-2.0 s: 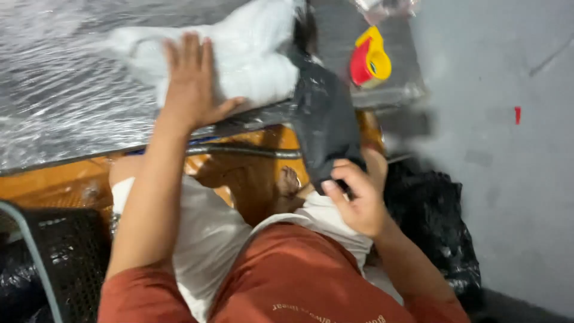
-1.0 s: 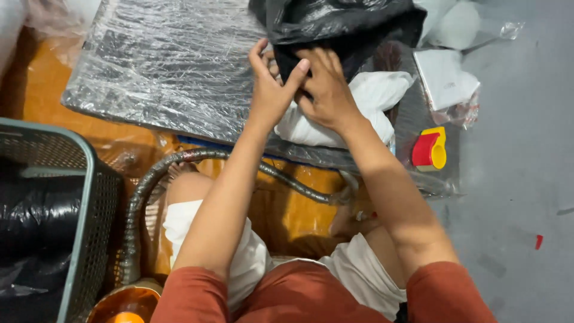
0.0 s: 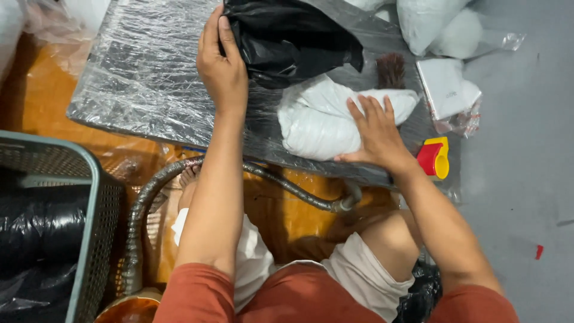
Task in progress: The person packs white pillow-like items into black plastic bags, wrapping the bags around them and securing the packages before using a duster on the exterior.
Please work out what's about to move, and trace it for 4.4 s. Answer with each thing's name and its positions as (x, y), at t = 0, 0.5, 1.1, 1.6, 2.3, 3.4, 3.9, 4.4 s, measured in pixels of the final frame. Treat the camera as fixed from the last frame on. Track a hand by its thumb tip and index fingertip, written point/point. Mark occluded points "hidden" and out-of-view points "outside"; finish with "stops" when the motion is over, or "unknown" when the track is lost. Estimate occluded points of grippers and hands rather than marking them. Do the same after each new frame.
white plastic-wrapped pillow: (339, 118) (386, 193) (348, 190) (334, 187) (344, 203) (331, 163) (352, 158) (372, 131)
black plastic bag: (289, 40) (290, 81) (314, 105) (307, 64) (294, 93) (303, 67) (338, 47) (387, 45)
left hand: (227, 26)/(222, 9) (276, 63)/(263, 43) (305, 116)/(314, 88) (332, 131)/(349, 122) (276, 79)/(279, 62) (319, 103)/(318, 101) (350, 122)/(353, 114) (346, 103)/(329, 67)
right hand: (337, 162)/(351, 100) (420, 230)/(405, 161) (381, 210)/(364, 162) (361, 200)/(356, 153) (393, 235)/(360, 185) (352, 166)/(352, 142) (347, 162)/(378, 127) (336, 137)/(403, 121)

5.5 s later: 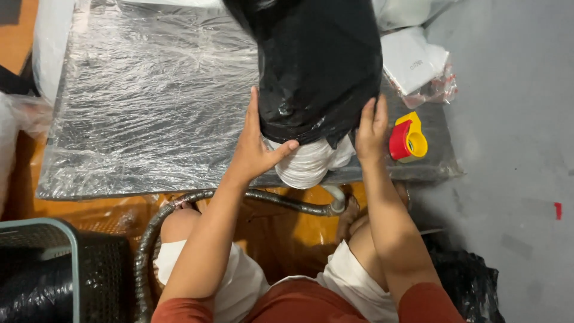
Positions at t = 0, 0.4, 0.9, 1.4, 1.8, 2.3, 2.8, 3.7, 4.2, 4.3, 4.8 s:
white plastic-wrapped pillow: (307, 161) (307, 170) (306, 175) (295, 183) (302, 184) hidden hidden hidden (312, 165) (313, 164) (310, 153)
black plastic bag: (316, 67) (316, 78) (318, 83) (313, 91) (315, 89) (308, 100) (319, 120) (302, 104) (288, 98) (288, 98) (280, 97)
left hand: (299, 144)/(253, 88) (295, 157)/(258, 91) (298, 162)/(240, 93) (296, 166)/(262, 103) (294, 171)/(251, 94) (301, 169)/(261, 104) (300, 183)/(263, 112) (284, 143)/(262, 126) (275, 133)/(255, 138) (287, 136)/(256, 132) (273, 131)/(250, 127)
right hand: (368, 101)/(368, 89) (359, 125)/(353, 119) (344, 127)/(354, 98) (321, 152)/(362, 109) (367, 128)/(363, 94) (327, 151)/(344, 115) (329, 178)/(346, 139) (320, 145)/(338, 120) (314, 126)/(323, 121) (316, 124)/(324, 125) (318, 123)/(328, 116)

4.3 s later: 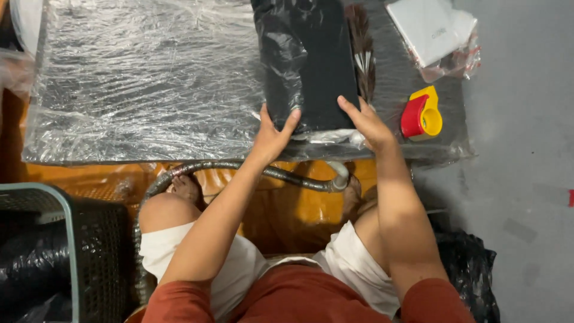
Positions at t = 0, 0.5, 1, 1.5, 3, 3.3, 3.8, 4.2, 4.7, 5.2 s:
white plastic-wrapped pillow: (327, 137) (326, 126) (304, 135) (304, 133) (325, 131) stops
black plastic bag: (305, 63) (297, 62) (299, 63) (315, 64) (317, 92) stops
black plastic bag: hidden hidden hidden hidden (470, 298) (470, 295) (472, 291) (499, 264) (571, 209) (446, 217)
left hand: (302, 106)/(268, 100) (287, 101)/(261, 95) (273, 106)/(259, 101) (278, 107)/(255, 106) (203, 105)/(191, 111) (209, 110)/(195, 115) (250, 129)/(253, 109) (251, 130)/(254, 110) (294, 131)/(303, 110) (354, 213)/(372, 186)
right hand: (335, 94)/(342, 95) (337, 93)/(348, 84) (326, 113)/(347, 99) (339, 112)/(348, 104) (423, 272)/(421, 271) (456, 291)/(464, 293) (446, 278)/(461, 282) (491, 278)/(496, 279) (541, 254)/(540, 257) (420, 267)/(410, 256)

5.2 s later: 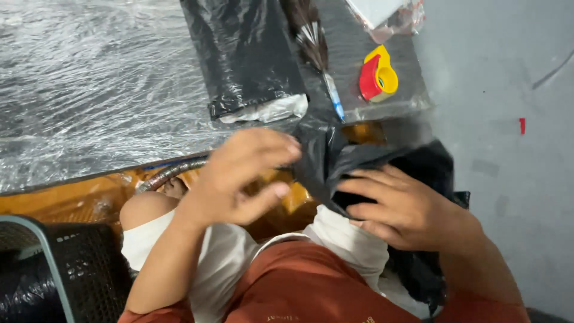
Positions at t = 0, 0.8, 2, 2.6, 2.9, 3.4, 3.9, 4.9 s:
black plastic bag: (247, 54) (247, 54) (247, 54) (247, 54) (247, 54) (247, 54) (247, 54) (221, 38)
black plastic bag: (377, 170) (273, 187) (256, 186) (245, 201) (265, 190) (274, 142) (260, 135) (261, 141)
left hand: (286, 186)/(294, 156) (261, 87)/(259, 98) (228, 118)/(236, 127) (215, 149)/(220, 149) (224, 145)/(226, 141) (224, 107)/(225, 113) (205, 96)/(203, 115) (193, 99)/(199, 117)
right hand: (364, 223)/(353, 214) (364, 158)/(373, 150) (320, 156)/(324, 157) (303, 171)/(314, 167) (321, 146)/(316, 143) (315, 81)/(314, 83) (291, 71)/(294, 87) (299, 77)/(289, 82)

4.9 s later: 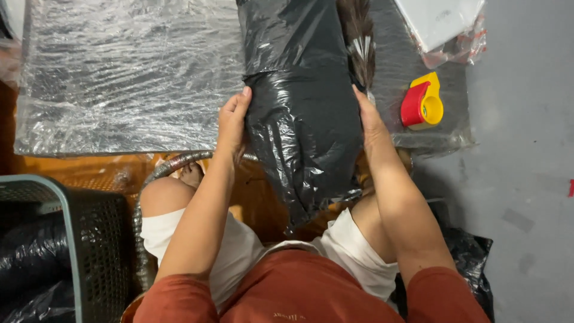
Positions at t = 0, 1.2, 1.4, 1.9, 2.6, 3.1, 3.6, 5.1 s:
black plastic bag: (292, 36) (298, 86) (299, 87) (298, 90) (299, 95) (289, 103) (285, 91) (285, 91)
black plastic bag: (303, 144) (298, 190) (299, 192) (300, 197) (303, 197) (302, 198) (303, 186) (306, 191)
left hand: (247, 90)/(248, 107) (249, 147)/(257, 148) (250, 149)/(257, 149) (251, 148)/(262, 153) (254, 148)/(247, 144) (261, 148)/(254, 148) (256, 135)/(257, 135) (257, 150)/(253, 150)
right hand: (353, 87)/(341, 90) (352, 142)/(332, 140) (351, 139)/(333, 136) (349, 144)/(338, 140) (348, 146)/(343, 145) (351, 145)/(349, 141) (353, 127)/(353, 129) (346, 140)/(345, 142)

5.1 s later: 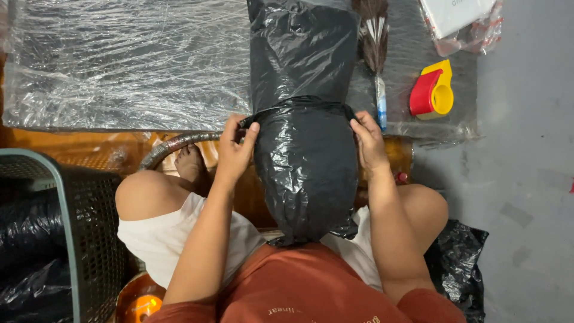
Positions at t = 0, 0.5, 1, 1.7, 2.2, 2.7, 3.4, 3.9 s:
black plastic bag: (300, 54) (300, 50) (306, 50) (295, 21) (250, 13) (319, 22) (332, 42) (335, 59)
black plastic bag: (305, 169) (303, 167) (310, 168) (335, 148) (365, 80) (303, 146) (312, 161) (321, 182)
left hand: (257, 123)/(252, 123) (248, 130)/(250, 135) (257, 137)/(256, 137) (255, 105)/(257, 111) (241, 58)/(240, 66) (255, 81)/(252, 80) (293, 123)/(289, 115) (318, 137)/(316, 125)
right hand: (349, 118)/(348, 120) (352, 123)/(349, 127) (353, 126)/(351, 130) (356, 136)/(351, 140) (368, 140)/(361, 144) (354, 118)/(345, 123) (362, 125)/(351, 132) (350, 128)/(353, 105)

